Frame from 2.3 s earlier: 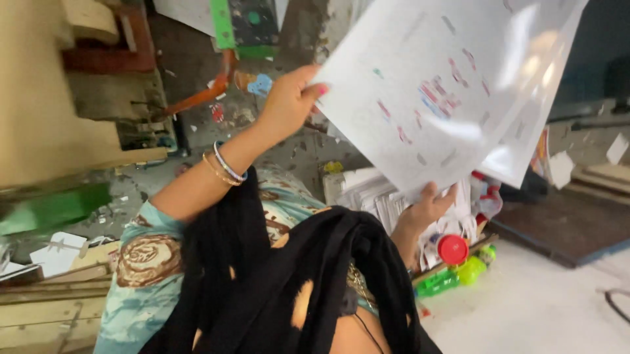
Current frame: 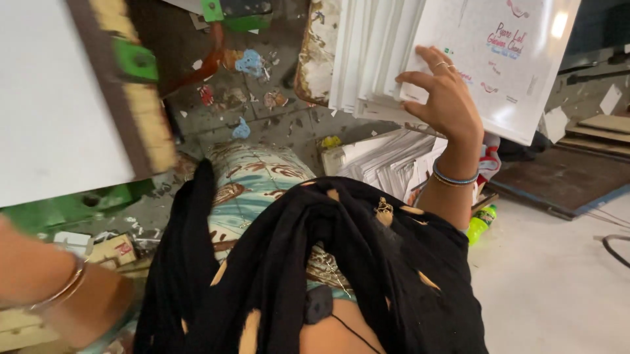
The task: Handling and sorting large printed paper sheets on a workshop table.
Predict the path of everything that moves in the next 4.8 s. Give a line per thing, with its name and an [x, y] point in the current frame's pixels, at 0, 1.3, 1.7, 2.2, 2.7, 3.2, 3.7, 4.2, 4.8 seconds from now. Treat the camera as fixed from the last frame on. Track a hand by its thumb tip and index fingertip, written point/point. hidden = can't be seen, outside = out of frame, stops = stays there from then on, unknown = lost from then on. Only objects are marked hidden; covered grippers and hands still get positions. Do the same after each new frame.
glossy white printed sheet: [512, 28] [502, 18] outside [478, 15] [478, 23] outside outside outside outside
left hand: [26, 128]/[10, 121] [409, 88]/[406, 88] [413, 68]/[421, 59] [354, 85]/[354, 86] [358, 78]/[374, 85] [370, 59]/[355, 50] [366, 43]/[371, 32] [310, 25]/[318, 17] [326, 71]/[329, 51]
right hand: [407, 108]/[401, 79] [416, 103]/[413, 76] [480, 102]/[508, 89] [476, 146]/[480, 138] [489, 147]/[491, 133] [498, 139]/[498, 133] [483, 151]/[483, 143] [509, 143]/[513, 141] [513, 116]/[525, 120]

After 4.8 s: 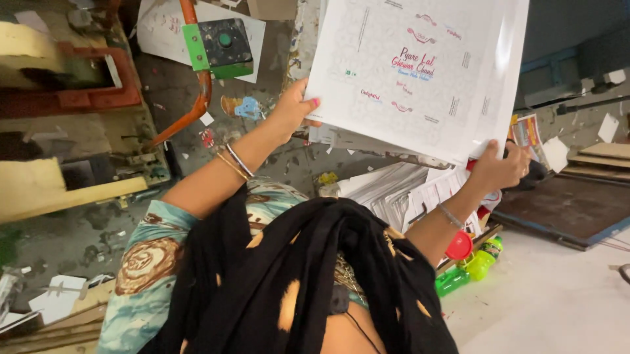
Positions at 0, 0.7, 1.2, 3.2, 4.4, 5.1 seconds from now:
glossy white printed sheet: [418, 29] [377, 27] outside [29, 65] hidden hidden
glossy white printed sheet: hidden [488, 77] [488, 77] [488, 77] [444, 53] [391, 29]
left hand: [319, 103]/[321, 86] [271, 62]/[277, 34] [247, 82]/[235, 72] [25, 123]/[19, 108] [329, 134]/[341, 130] [257, 107]/[260, 97]
right hand: [493, 146]/[504, 149] [389, 170]/[407, 162] [216, 60]/[243, 21] [363, 133]/[360, 100] [380, 124]/[367, 109] [402, 174]/[411, 165]

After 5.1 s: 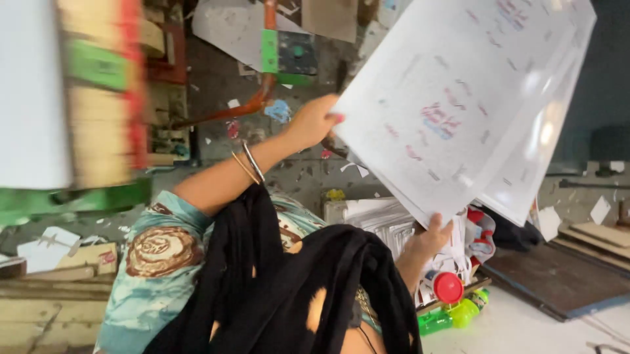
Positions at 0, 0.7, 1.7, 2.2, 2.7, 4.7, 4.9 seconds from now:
glossy white printed sheet: [468, 79] outside outside [148, 20] hidden hidden hidden
glossy white printed sheet: [539, 133] [539, 133] [539, 133] [539, 133] [520, 125] outside outside
left hand: [340, 117]/[344, 109] outside/[73, 11] [23, 74]/[5, 70] unknown
right hand: [442, 211]/[449, 204] [286, 51]/[293, 25] [362, 107]/[363, 92] [446, 171]/[457, 147] [425, 170]/[426, 150] [272, 39]/[298, 1] [257, 57]/[266, 22]

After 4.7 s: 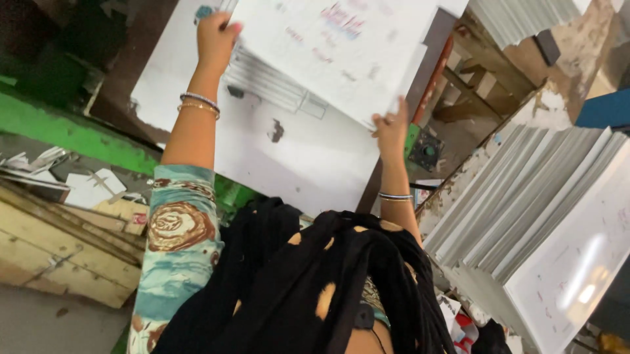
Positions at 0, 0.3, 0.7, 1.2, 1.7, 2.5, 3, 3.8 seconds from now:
glossy white printed sheet: [349, 12] [300, 15] [287, 19] [326, 63] hidden hidden hidden hidden
glossy white printed sheet: [581, 251] [581, 251] [581, 251] [581, 251] [581, 251] [563, 230] [560, 228] [416, 22]
left hand: [241, 27]/[230, 31] [206, 63]/[196, 58] [182, 60]/[171, 54] unknown
right hand: [375, 113]/[404, 95] [353, 119]/[371, 98] [370, 136]/[375, 124] [519, 251]/[533, 246] [459, 247]/[471, 228] [467, 246]/[471, 232] [512, 296]/[547, 301] [412, 130]/[436, 122]

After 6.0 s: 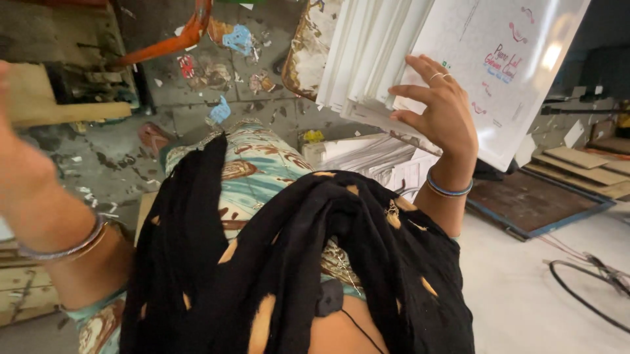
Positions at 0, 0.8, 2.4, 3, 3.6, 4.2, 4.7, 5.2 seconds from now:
glossy white printed sheet: [510, 41] [517, 46] outside outside hidden hidden hidden hidden
glossy white printed sheet: hidden hidden [515, 4] [515, 4] [515, 4] [505, 49] [517, 54] [524, 43]
right hand: [392, 120]/[392, 94] [412, 120]/[418, 93] outside [324, 64]/[327, 46] [387, 125]/[394, 90] [387, 110]/[385, 91] [397, 119]/[392, 101] [417, 136]/[467, 90]

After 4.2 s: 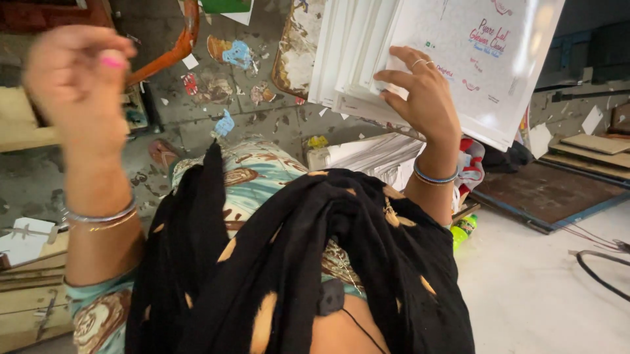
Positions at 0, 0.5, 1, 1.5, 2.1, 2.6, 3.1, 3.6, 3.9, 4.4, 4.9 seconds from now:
glossy white printed sheet: [487, 22] [500, 25] [510, 16] outside outside outside outside hidden hidden hidden hidden
glossy white printed sheet: hidden hidden hidden outside outside outside outside outside [508, 50] [515, 58] [526, 56]
left hand: [119, 53]/[107, 45] [312, 87]/[314, 78] [407, 82]/[409, 81] [276, 39]/[279, 18] outside outside outside unknown
right hand: [383, 96]/[379, 78] [393, 103]/[386, 87] [414, 118]/[457, 67] [412, 147]/[414, 138] outside [163, 19]/[164, 4] [346, 47]/[353, 33] [409, 132]/[417, 96] [405, 114]/[401, 96] [406, 125]/[403, 113] [431, 127]/[424, 114]

